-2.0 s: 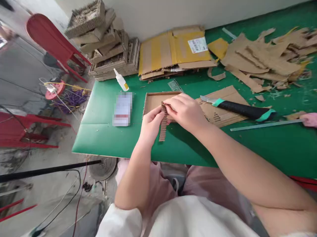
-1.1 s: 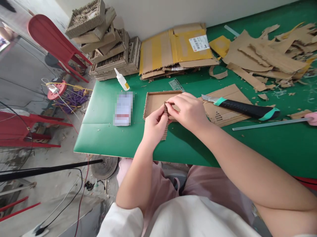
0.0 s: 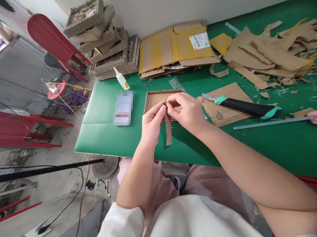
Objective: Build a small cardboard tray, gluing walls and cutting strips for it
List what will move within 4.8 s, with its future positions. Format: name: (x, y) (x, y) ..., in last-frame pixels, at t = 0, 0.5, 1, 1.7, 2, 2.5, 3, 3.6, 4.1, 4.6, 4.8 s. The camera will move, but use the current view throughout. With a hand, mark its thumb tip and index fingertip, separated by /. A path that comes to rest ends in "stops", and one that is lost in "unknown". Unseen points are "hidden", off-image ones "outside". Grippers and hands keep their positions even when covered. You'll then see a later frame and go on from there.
corrugated cardboard strip: (168, 126) (166, 125) (164, 127) (165, 108) (163, 124) (161, 124) (157, 125) (151, 114) (228, 152) (235, 162) (228, 151)
shallow cardboard tray: (158, 101) (158, 101) (158, 101) (158, 101) (158, 101) (158, 101) (158, 101) (158, 101) (164, 105) (175, 131) (182, 147)
short brown cardboard scrap: hidden hidden hidden hidden hidden (178, 102) (206, 81) stops
left hand: (166, 106)/(169, 99) (165, 106)/(169, 99) (165, 107)/(171, 102) (164, 106)/(167, 100) (161, 106)/(165, 101) (159, 104)/(163, 98) (155, 101)/(158, 100) (137, 100)/(140, 97) (150, 108)/(148, 98) unknown
right hand: (169, 104)/(167, 106) (169, 103)/(166, 105) (169, 104)/(166, 107) (169, 103)/(168, 111) (166, 104)/(163, 105) (171, 100)/(168, 103) (197, 77)/(195, 62) (159, 121)/(164, 124) (230, 142)/(218, 135) (242, 155)/(229, 142) (233, 150)/(221, 136)

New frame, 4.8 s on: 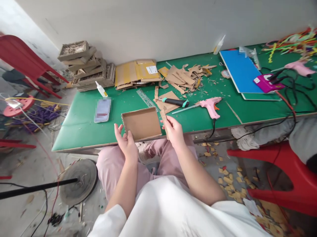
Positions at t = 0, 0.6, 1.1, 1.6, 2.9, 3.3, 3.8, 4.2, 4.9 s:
corrugated cardboard strip: (164, 122) (162, 111) (144, 116) (141, 120) (152, 116) (152, 116) (161, 109) (153, 105) (149, 117)
shallow cardboard tray: (142, 124) (151, 123) (152, 125) (151, 127) (153, 126) (153, 126) (152, 125) (153, 125) (154, 129)
left hand: (129, 132)/(115, 124) (145, 123)/(129, 111) (143, 120)/(140, 116) (143, 123)/(139, 115) (139, 122)/(137, 116) (141, 122)/(137, 115) (141, 121)/(137, 114) (142, 121)/(139, 114) (144, 125)/(133, 112)
right hand: (164, 120)/(162, 117) (159, 115)/(153, 108) (151, 118)/(141, 111) (148, 119)/(139, 117) (164, 116)/(160, 113) (160, 118)/(157, 113) (166, 106)/(158, 106) (159, 114)/(151, 104) (154, 119)/(145, 112)

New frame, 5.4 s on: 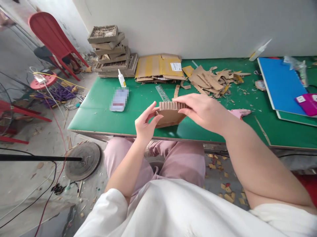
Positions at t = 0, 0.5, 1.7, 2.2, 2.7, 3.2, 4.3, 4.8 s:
corrugated cardboard strip: (172, 106) (167, 113) (168, 112) (172, 111) (172, 111) (172, 111) (211, 99) (211, 99)
pink hot glue gun: (239, 114) (239, 114) (239, 114) (239, 114) (239, 114) (239, 114) (239, 114) (264, 109)
left hand: (162, 116)/(155, 103) (162, 118)/(158, 107) (161, 116)/(158, 107) (159, 114)/(156, 108) (159, 114)/(157, 108) (159, 113)/(157, 107) (161, 119)/(156, 124) (161, 120)/(156, 126)
right hand: (180, 109)/(172, 101) (174, 114)/(166, 108) (183, 112)/(175, 108) (190, 111)/(186, 105) (191, 112)/(187, 108) (190, 112)/(187, 109) (235, 108)/(239, 105) (248, 118)/(252, 116)

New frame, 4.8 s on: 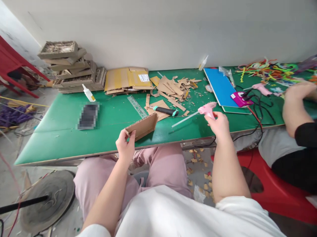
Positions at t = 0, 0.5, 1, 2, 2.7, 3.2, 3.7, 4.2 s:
pink hot glue gun: (208, 110) (203, 121) (168, 140) (177, 138) (202, 120) (210, 123) (218, 120) (216, 121)
left hand: (134, 132)/(130, 138) (137, 134)/(137, 136) (138, 140)/(140, 134) (133, 141)/(134, 135) (130, 139)/(129, 136) (130, 140)/(130, 135) (131, 139)/(131, 135) (132, 138)/(132, 136)
right hand: (204, 116)/(207, 114) (213, 126)/(194, 124) (191, 149)/(171, 149) (191, 146)/(183, 137) (203, 125)/(205, 123) (211, 127)/(214, 125) (223, 121)/(223, 127) (221, 124)/(232, 130)

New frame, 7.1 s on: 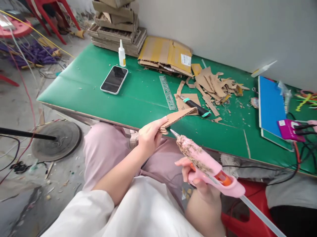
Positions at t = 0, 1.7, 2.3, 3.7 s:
pink hot glue gun: (208, 167) (202, 160) (206, 159) (203, 157)
right hand: (194, 178)/(181, 163) (191, 172)/(180, 170) (193, 169)/(184, 169) (190, 167)/(184, 174)

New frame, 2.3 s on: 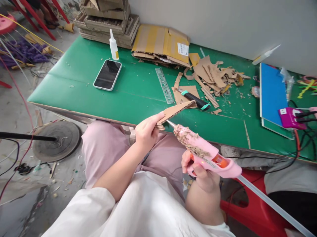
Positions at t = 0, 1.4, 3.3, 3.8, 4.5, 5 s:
pink hot glue gun: (206, 153) (202, 151) (227, 149) (235, 146) (239, 145) (235, 150)
left hand: (155, 122)/(165, 115) (155, 123)/(164, 115) (158, 126)/(164, 118) stops
right hand: (192, 164)/(183, 164) (189, 161)/(184, 168) (213, 158)/(199, 169) (218, 152)/(208, 165) (222, 150)/(211, 161) (218, 157)/(205, 168)

